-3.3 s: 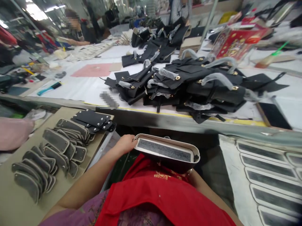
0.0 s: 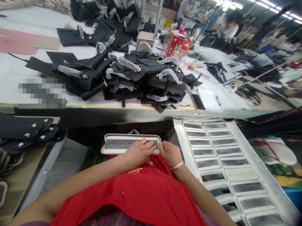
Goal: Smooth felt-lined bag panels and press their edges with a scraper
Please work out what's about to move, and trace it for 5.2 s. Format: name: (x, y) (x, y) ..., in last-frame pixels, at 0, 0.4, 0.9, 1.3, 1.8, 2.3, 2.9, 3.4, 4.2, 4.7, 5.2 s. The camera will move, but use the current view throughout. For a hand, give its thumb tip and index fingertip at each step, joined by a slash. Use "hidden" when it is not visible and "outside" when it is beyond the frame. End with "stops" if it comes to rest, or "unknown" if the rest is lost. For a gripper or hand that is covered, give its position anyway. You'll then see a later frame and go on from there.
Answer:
black handbag shell with cream rim: (131, 145) (131, 145) (130, 145) (133, 147) (133, 145) (132, 147) (136, 149) (135, 146) (130, 147) stops
left hand: (150, 156)/(155, 149) (150, 154)/(154, 149) (152, 158)/(156, 148) (104, 135)/(102, 138) (107, 139)/(101, 142) (129, 136)/(132, 127) (138, 141)/(143, 141) (136, 141)/(141, 140) (122, 139)/(126, 142) (108, 139)/(114, 140) (109, 142)/(116, 139)
right hand: (160, 143)/(163, 150) (161, 141)/(163, 150) (156, 142)/(162, 145) (154, 143)/(161, 149) (152, 142)/(161, 146) (155, 139)/(154, 132) (153, 139)/(152, 141) (147, 138)/(151, 136) (125, 137)/(133, 134) (111, 138)/(119, 134) (138, 137)/(143, 135)

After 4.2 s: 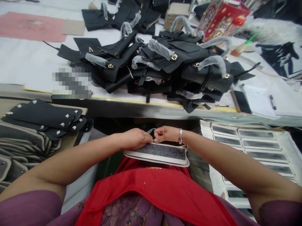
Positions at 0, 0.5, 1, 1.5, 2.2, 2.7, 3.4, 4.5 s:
black handbag shell with cream rim: (156, 154) (156, 155) (158, 155) (157, 157) (157, 154) (157, 149) (157, 148) (155, 144)
black bag lining with grey felt base: (156, 151) (156, 151) (158, 151) (157, 154) (158, 151) (157, 148) (157, 148) (155, 143)
left hand: (148, 143)/(151, 146) (133, 141)/(139, 142) (134, 144)/(140, 141) (165, 167)/(164, 166) (164, 161)/(162, 161) (164, 156)/(162, 157) (154, 156)/(152, 156) (134, 146)/(134, 147)
right hand: (153, 143)/(159, 139) (137, 142)/(144, 137) (166, 144)/(171, 142) (183, 172)/(181, 171) (179, 162)/(181, 175) (170, 155)/(167, 165) (163, 155)/(159, 162) (141, 146)/(139, 158)

